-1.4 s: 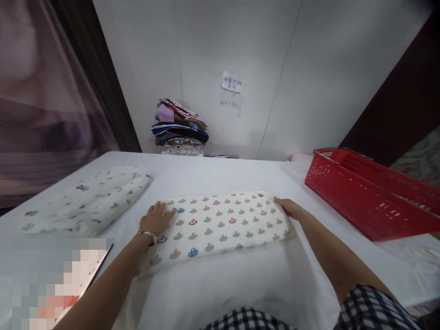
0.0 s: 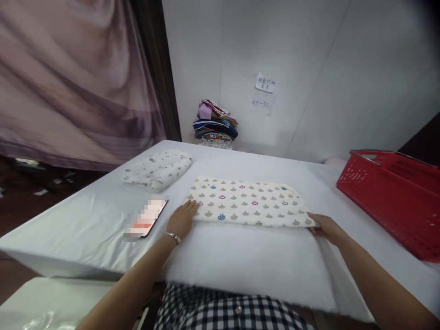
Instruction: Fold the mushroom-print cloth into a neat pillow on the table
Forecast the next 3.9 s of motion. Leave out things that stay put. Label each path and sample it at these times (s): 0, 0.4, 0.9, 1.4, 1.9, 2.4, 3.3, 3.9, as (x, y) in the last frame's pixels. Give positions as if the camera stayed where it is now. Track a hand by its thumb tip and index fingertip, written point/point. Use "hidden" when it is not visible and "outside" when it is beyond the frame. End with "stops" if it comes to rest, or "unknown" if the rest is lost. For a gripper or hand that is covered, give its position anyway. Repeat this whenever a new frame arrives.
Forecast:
mushroom-print cloth: (247, 201) (253, 207) (248, 207) (248, 208) (247, 208) (249, 209) (249, 209) (244, 207)
left hand: (186, 219)/(199, 205) (185, 229)/(200, 213) (176, 230)/(183, 215) (182, 210)/(185, 215) (187, 213)/(184, 214) (196, 185)/(194, 190) (200, 180)/(197, 181) (200, 178)/(197, 179)
right hand: (306, 214)/(309, 220) (311, 225)/(315, 229) (287, 226)/(284, 215) (259, 236)/(255, 219) (242, 235)/(238, 218) (211, 237)/(207, 217) (211, 237)/(207, 217) (260, 192)/(264, 185)

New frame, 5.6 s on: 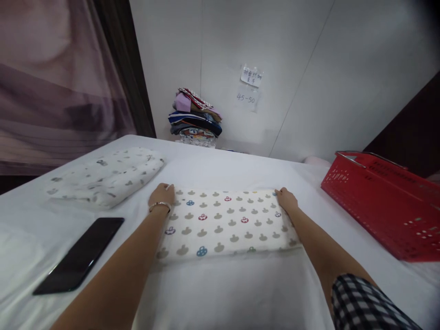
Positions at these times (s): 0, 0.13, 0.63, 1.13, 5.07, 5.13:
left hand: (172, 185)/(169, 187) (172, 186)/(169, 187) (173, 187)/(169, 187) (173, 186)/(170, 188) (187, 220)/(178, 207) (186, 223)/(177, 208)
right hand: (277, 191)/(279, 194) (276, 191)/(279, 195) (275, 191)/(273, 186) (267, 196)/(269, 189) unknown

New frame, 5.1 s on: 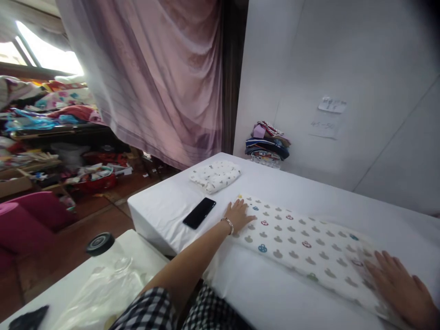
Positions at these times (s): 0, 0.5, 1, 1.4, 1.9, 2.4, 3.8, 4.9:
left hand: (253, 217)/(247, 205) (252, 214)/(245, 202) (244, 192)/(241, 193) (247, 190)/(240, 194) (245, 191)/(239, 192) (245, 190)/(241, 190) (245, 189)/(239, 185) (243, 190)/(243, 191)

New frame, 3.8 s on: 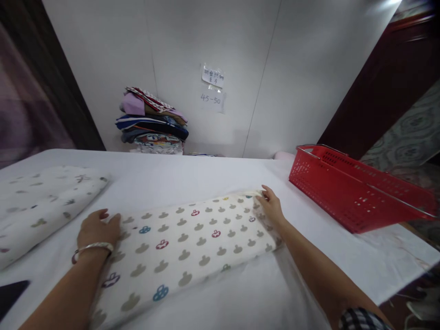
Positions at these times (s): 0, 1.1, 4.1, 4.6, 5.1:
mushroom-print cloth: (199, 237) (203, 236) (191, 261) (194, 257) (201, 250)
left hand: (118, 215)/(107, 211) (115, 218)/(119, 218) (72, 317)/(86, 300) (67, 323)/(78, 306) unknown
right hand: (258, 197)/(261, 187) (231, 208)/(232, 197) unknown

